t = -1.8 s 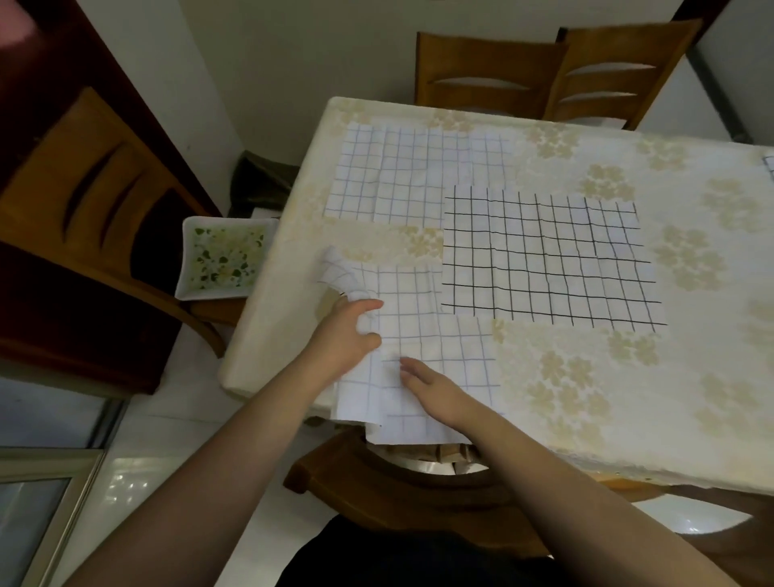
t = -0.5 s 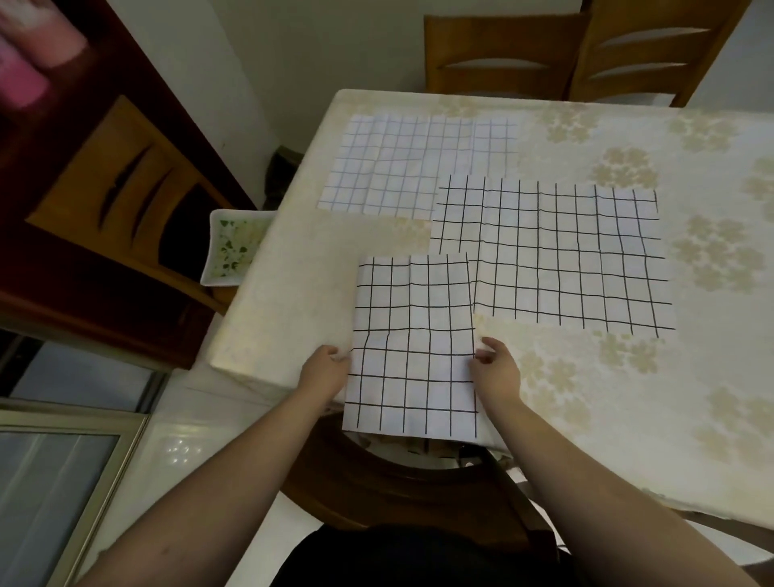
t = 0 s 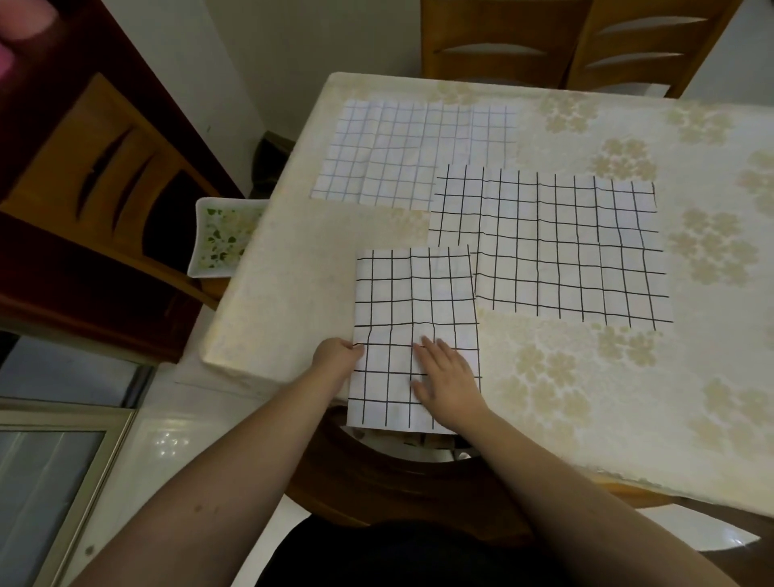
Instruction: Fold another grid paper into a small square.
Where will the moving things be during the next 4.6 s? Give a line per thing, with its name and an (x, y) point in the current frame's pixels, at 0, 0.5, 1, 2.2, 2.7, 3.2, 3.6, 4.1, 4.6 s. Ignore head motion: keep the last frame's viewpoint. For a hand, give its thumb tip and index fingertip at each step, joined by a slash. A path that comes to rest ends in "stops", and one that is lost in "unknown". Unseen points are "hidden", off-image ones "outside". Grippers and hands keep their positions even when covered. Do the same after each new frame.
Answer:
white grid paper: (416, 335) (398, 334) (381, 334) (365, 332) (343, 320) (357, 306) (362, 305) stops
left hand: (361, 345)/(351, 349) (343, 350)/(335, 340) (318, 339)/(322, 340) (296, 348)/(319, 329) (303, 335)/(309, 334) (304, 317)/(301, 330) (310, 309)/(305, 315) (310, 310)/(299, 303) (340, 325)/(335, 300)
right hand: (412, 377)/(417, 343) (389, 377)/(396, 344) (359, 380)/(370, 349) (373, 407)/(364, 399) (355, 347)/(383, 298) (387, 342)/(404, 349) (400, 324)/(414, 332) (387, 325)/(409, 296) (365, 340)/(375, 310)

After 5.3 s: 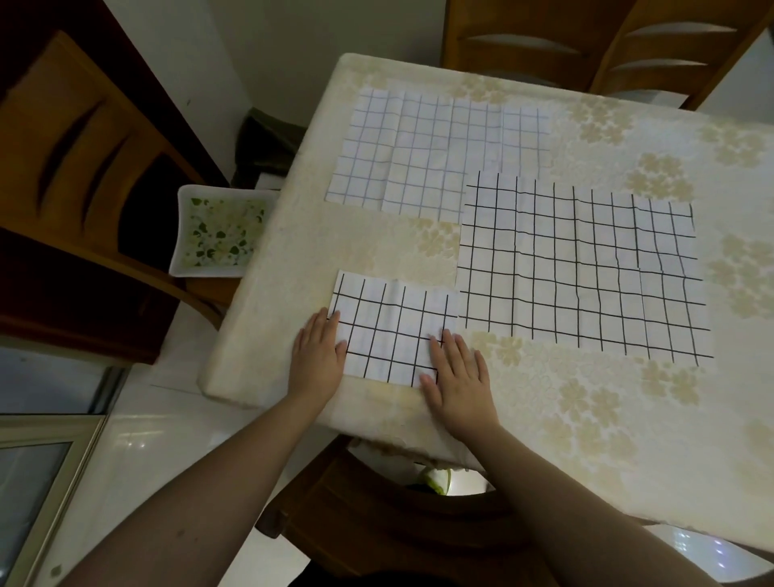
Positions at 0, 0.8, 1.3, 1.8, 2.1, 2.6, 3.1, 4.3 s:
white grid paper: (392, 329) (389, 335) (390, 341) (400, 331) (415, 355) (411, 383) (408, 389) (416, 399)
left hand: (342, 340)/(334, 312) (333, 360)/(317, 336) (326, 354)/(319, 335) (344, 332)/(322, 317) (355, 337)/(353, 315) (371, 361)/(367, 344) (372, 362)/(380, 350) (380, 362)/(383, 367)
right hand: (426, 373)/(436, 336) (392, 294)/(397, 276) (394, 298)/(399, 287) (422, 285)/(419, 261) (461, 333)/(457, 321) (456, 391)/(452, 384) (455, 389)/(457, 380) (463, 393)/(458, 392)

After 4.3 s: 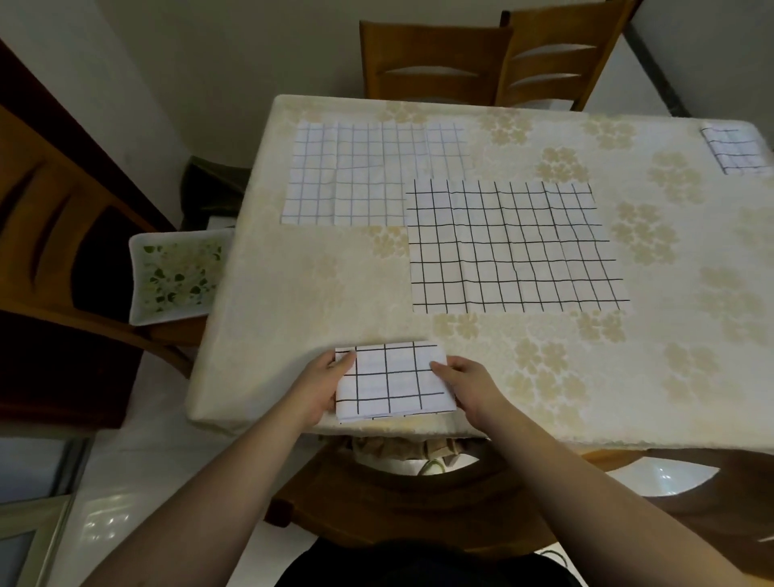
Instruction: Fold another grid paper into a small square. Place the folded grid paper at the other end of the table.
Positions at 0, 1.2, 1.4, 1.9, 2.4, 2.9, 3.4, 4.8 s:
white grid paper: (393, 380) outside outside outside outside outside outside outside
left hand: (356, 352)/(359, 358) outside/(661, 585) outside outside outside outside outside outside
right hand: (433, 365)/(429, 367) outside outside outside outside outside outside outside

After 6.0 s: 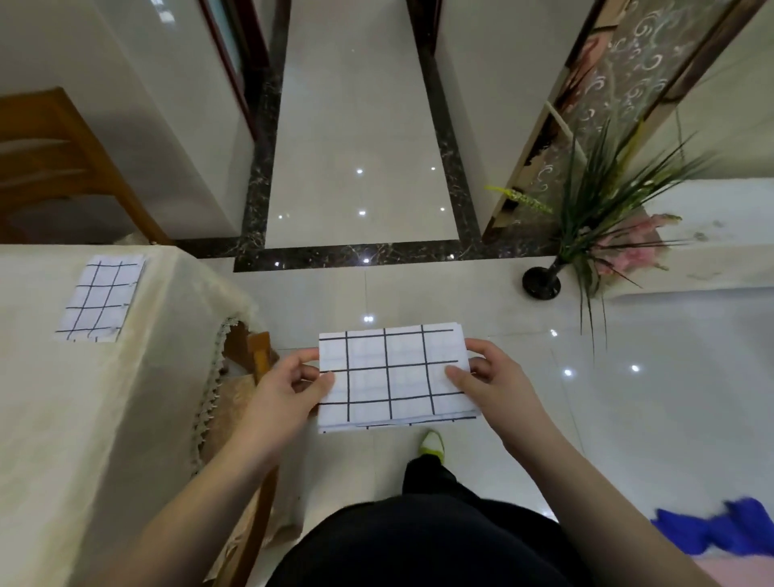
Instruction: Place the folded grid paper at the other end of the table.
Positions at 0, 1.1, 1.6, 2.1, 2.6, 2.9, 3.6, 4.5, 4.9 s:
white grid paper: (394, 376) (265, 171) (190, 147) (139, 205) (97, 275) (100, 289) (86, 287) (104, 299) (104, 299)
left hand: (332, 374)/(331, 352) (222, 198)/(210, 183) (156, 182)/(134, 174) (116, 253)/(94, 250) (82, 321)/(73, 331) (82, 335)/(74, 344) (77, 310)/(49, 318) (112, 320)/(66, 344) (56, 291)/(33, 325)
right hand: (451, 367)/(453, 344) (301, 155)/(294, 143) (214, 132)/(205, 128) (154, 183)/(142, 183) (111, 250)/(108, 249) (111, 263)/(113, 261) (79, 270)/(66, 268) (94, 291)/(85, 288) (59, 260)/(51, 279)

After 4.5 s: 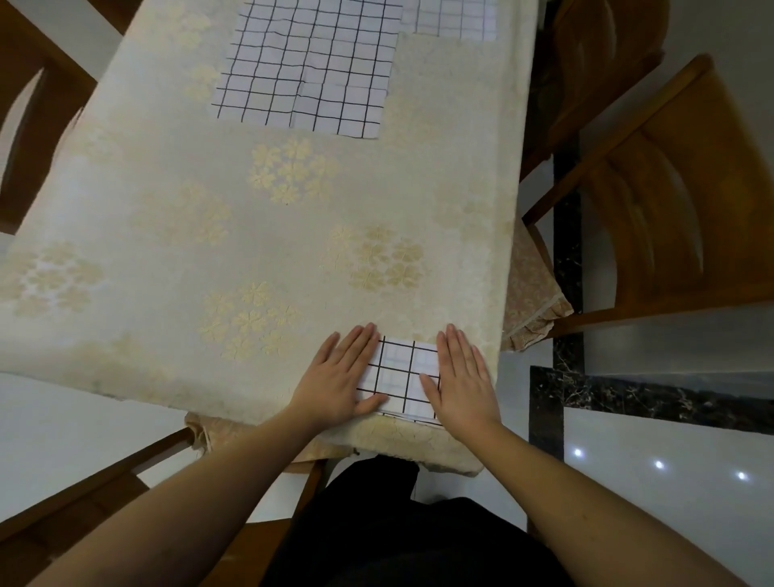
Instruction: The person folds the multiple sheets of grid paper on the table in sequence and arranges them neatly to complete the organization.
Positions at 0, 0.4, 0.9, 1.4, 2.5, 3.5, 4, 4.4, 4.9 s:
left hand: (384, 391)/(369, 336) (396, 376)/(372, 332) (395, 553)/(353, 477) outside outside outside outside outside outside
right hand: (424, 370)/(444, 339) (436, 388)/(432, 342) (445, 549)/(444, 465) outside outside outside outside outside outside

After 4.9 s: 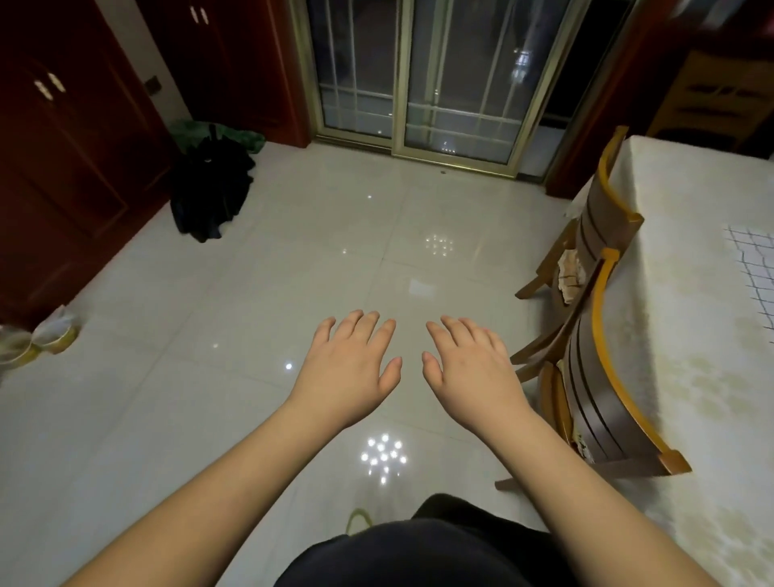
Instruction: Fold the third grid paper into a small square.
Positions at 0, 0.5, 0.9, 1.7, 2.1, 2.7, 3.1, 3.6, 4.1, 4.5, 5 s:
white grid paper: (757, 272) (757, 272) (757, 272) (757, 272) (757, 272) (757, 272) (757, 272) outside outside outside (756, 276)
left hand: (393, 357)/(378, 331) (475, 238)/(463, 228) (529, 185)/(517, 182) (585, 116)/(588, 121) (673, 131)/(684, 141) (747, 168)/(757, 193) (742, 201)/(745, 221) (716, 240)/(716, 251) (720, 236)/(730, 252) (680, 250)/(705, 259) (672, 255)/(692, 270)
right hand: (426, 349)/(431, 316) (498, 241)/(504, 227) (551, 189)/(553, 194) (603, 121)/(615, 126) (683, 144)/(693, 164) (747, 195)/(766, 213) (735, 235)/(764, 252) (714, 269)/(740, 288) (728, 270)/(751, 289) (717, 280)/(733, 297) (707, 299)/(705, 290)

